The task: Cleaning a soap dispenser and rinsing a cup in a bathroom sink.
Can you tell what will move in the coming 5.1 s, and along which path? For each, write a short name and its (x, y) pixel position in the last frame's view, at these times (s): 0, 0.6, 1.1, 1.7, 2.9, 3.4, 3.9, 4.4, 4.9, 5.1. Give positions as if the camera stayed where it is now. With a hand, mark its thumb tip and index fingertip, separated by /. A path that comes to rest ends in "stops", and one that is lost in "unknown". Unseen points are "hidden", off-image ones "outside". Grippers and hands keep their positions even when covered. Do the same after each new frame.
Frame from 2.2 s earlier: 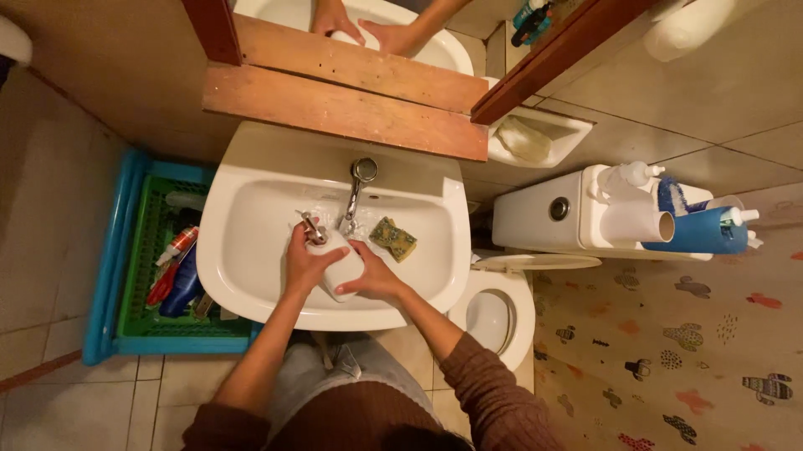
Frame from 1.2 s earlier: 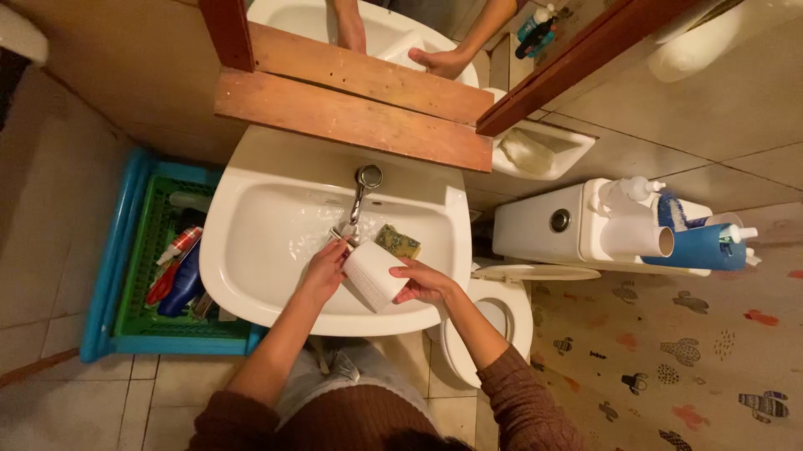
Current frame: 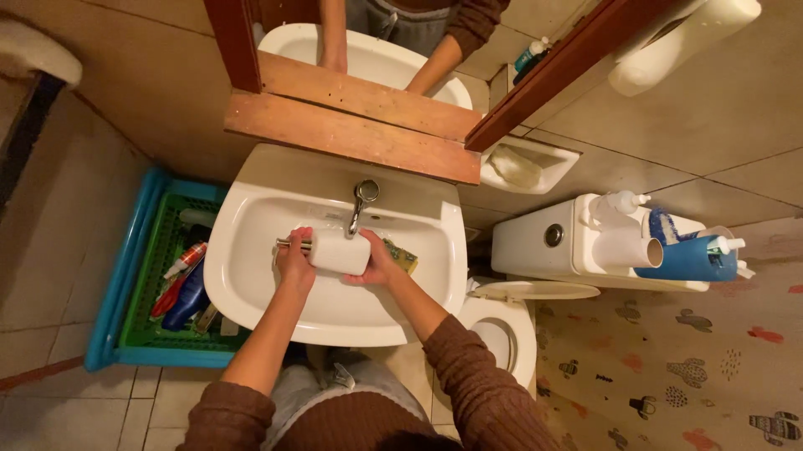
white soap dispenser with metal pump: (336, 252) (346, 266) (327, 258) (322, 260) (280, 184) (281, 176) (269, 182) stops
left hand: (294, 231)/(300, 229) (307, 242)/(317, 234) (332, 244)/(334, 243) (322, 237)/(326, 237) (273, 157)/(273, 158) (278, 150)/(275, 147) (326, 230)/(316, 216) (346, 232)/(353, 216) (335, 254)/(322, 251) (332, 281)/(333, 246)
right hand: (362, 227)/(343, 241) (374, 241)/(347, 267) (368, 222)/(365, 213) (352, 175)/(358, 169) (360, 186)/(372, 179) (366, 187)/(376, 176) (366, 196)/(368, 172) (357, 192)/(369, 175) (367, 240)/(374, 234) (359, 278)/(371, 251)

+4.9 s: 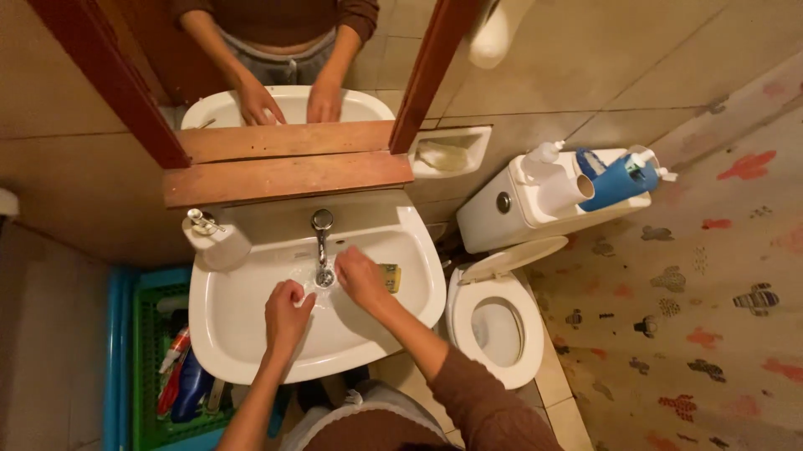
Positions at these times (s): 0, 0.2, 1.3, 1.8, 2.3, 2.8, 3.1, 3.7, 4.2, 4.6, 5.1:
blue plastic cup: (617, 182) (617, 182) (617, 182) (628, 211) (644, 213) (626, 283) (538, 302) (447, 315) (428, 305) (434, 288) (433, 302)
Colgate toothpaste tube: (639, 160) (639, 160) (639, 160) (639, 160) (652, 196) (608, 266) (515, 303) (447, 325) (436, 332) (363, 219) (322, 182)
gray razor: hidden hidden hidden hidden hidden (598, 262) (509, 297) (438, 305) (422, 304) (424, 273) (418, 291)
small cream-colored tube: hidden hidden hidden hidden hidden (597, 286) hidden hidden hidden (405, 284) hidden
left hand: (313, 295)/(300, 297) (320, 322)/(310, 288) (319, 326)/(307, 306) (276, 318)/(253, 295) (274, 331)/(249, 300) (341, 342)/(311, 291) (409, 343)/(395, 298) (420, 332)/(434, 302) (405, 334)/(411, 319) (307, 238)/(296, 220) (272, 198)/(265, 185)
right hand: (338, 272)/(342, 264) (342, 311)/(344, 281) (374, 328)/(375, 303) (591, 222)/(627, 220) (598, 210)/(636, 207) (564, 282)/(608, 257) (484, 299)/(523, 268) (417, 306)/(440, 273) (403, 316)/(416, 271) (410, 311)/(425, 263) (407, 330)/(422, 275)

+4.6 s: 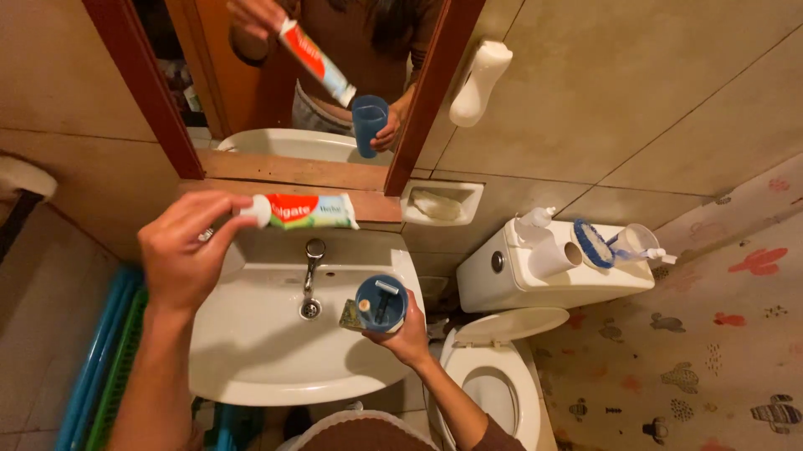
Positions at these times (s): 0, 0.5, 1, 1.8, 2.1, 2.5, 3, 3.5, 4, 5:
blue plastic cup: (381, 304) (377, 318) (365, 318) (384, 311) (396, 313) (402, 321) (387, 293) (389, 279) (425, 300) (220, 413)
Colgate toothpaste tube: (301, 210) (301, 197) (296, 190) stops
gray razor: (384, 297) (376, 314) (370, 310) (364, 296) (365, 194) (350, 188) (343, 187) stops
small cream-colored tube: (364, 304) hidden hidden hidden (378, 325) (386, 330) (367, 325) (352, 320) (264, 348) outside
left hand: (252, 220)/(245, 202) (255, 203)/(251, 191) (355, 312)/(356, 295) (364, 310)/(365, 292) (366, 202)/(368, 190) (321, 198)/(322, 183) (317, 286)/(341, 281) (338, 314)/(352, 306) (261, 353)/(226, 319) outside
right hand: (364, 332)/(388, 288) (357, 350)/(383, 299) (351, 338)/(370, 297) (367, 336)/(390, 295) (376, 343)/(401, 299) (385, 339)/(408, 301) (393, 307)/(381, 289) (397, 286)/(376, 278) (415, 318)/(439, 282) (257, 433)/(249, 379)

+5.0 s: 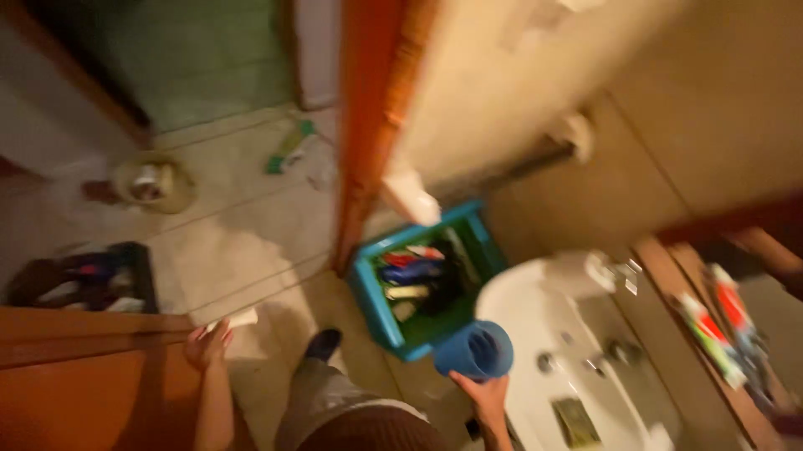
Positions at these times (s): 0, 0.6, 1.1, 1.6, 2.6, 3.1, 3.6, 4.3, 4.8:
yellow-green sponge: (576, 422) (576, 422) (576, 422) (576, 422) (576, 422) (627, 407) hidden hidden hidden
blue plastic cup: (474, 352) (469, 350) (485, 328) (628, 412) (593, 352) (611, 364) (604, 366) (601, 372) (614, 374)
left hand: (223, 316)/(208, 319) (163, 262)/(164, 263) (363, 284)/(369, 273) (618, 444)/(645, 384) (598, 373)/(610, 353) (618, 385)/(630, 365) (601, 387)/(628, 379) (598, 401)/(635, 391) (616, 398)/(633, 393)
right hand: (451, 373)/(479, 338) (448, 370)/(472, 336) (457, 347)/(484, 319) (613, 433)/(642, 411) (666, 398)/(669, 400) (613, 413)/(617, 396) (621, 392)/(624, 378) (510, 344)/(512, 336) (531, 365)/(528, 343)

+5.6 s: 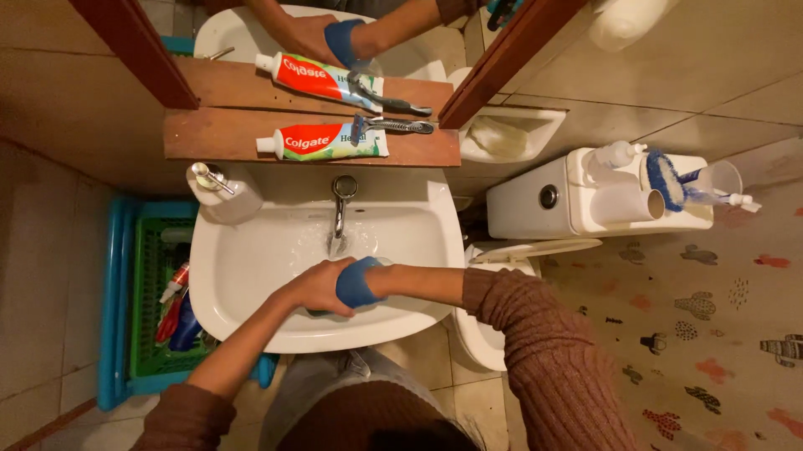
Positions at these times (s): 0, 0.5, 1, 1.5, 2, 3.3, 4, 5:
yellow-green sponge: hidden hidden hidden hidden hidden (372, 245) (325, 248) (335, 260)
blue plastic cup: (344, 286) (346, 279) (352, 278) (334, 305) (342, 267) (280, 268) (271, 283) (315, 272)
left hand: (347, 313)/(357, 267) (351, 285)/(365, 268) (349, 306)/(357, 257) (323, 311)/(352, 316) (339, 293)/(349, 253) (301, 280)/(275, 267) (271, 313)/(269, 256) (315, 296)/(319, 250)
right hand: (345, 306)/(334, 298) (337, 315)/(329, 312) (342, 316)/(339, 315) (316, 308)/(304, 322) (325, 261)/(310, 266) (381, 254)/(365, 240) (323, 248)/(320, 226) (304, 254)/(311, 257)

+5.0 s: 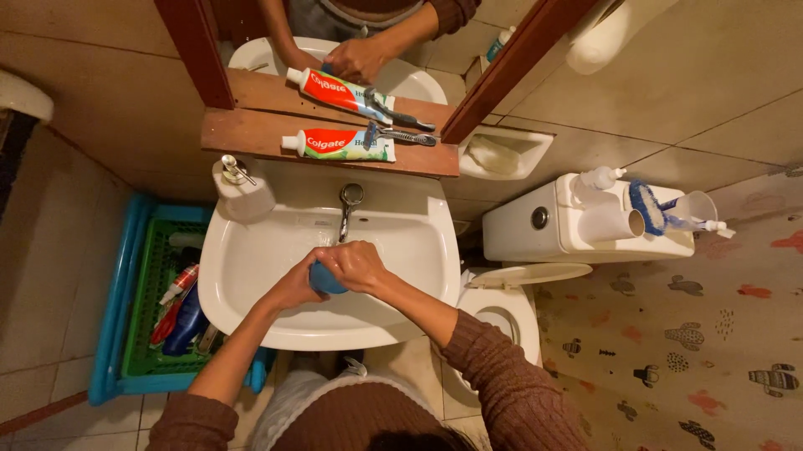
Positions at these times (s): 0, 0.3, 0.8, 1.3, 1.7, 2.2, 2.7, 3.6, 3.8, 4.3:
yellow-green sponge: (347, 265) (351, 268) hidden hidden hidden hidden (368, 269) (370, 279) (370, 281) hidden
blue plastic cup: (327, 277) (328, 274) (329, 286) (350, 263) (351, 277) (332, 287) (341, 259) (347, 275) (331, 267) (334, 280)
left hand: (326, 300)/(332, 256) (325, 307)/(332, 255) (330, 308)/(353, 276) (343, 289)/(353, 248) (348, 301)/(363, 252) (338, 293)/(359, 276) (334, 277)/(344, 236) (351, 307)/(353, 261) (332, 271)/(344, 245) (325, 303)/(338, 253)
right hand: (321, 255)/(326, 261) (359, 276)/(354, 256) (336, 304)/(331, 300) (337, 302)/(328, 300) (350, 303)/(337, 300) (345, 296)/(329, 289) (360, 269)/(353, 262) (364, 304)/(357, 289) (352, 267)/(348, 262) (360, 313)/(360, 289)

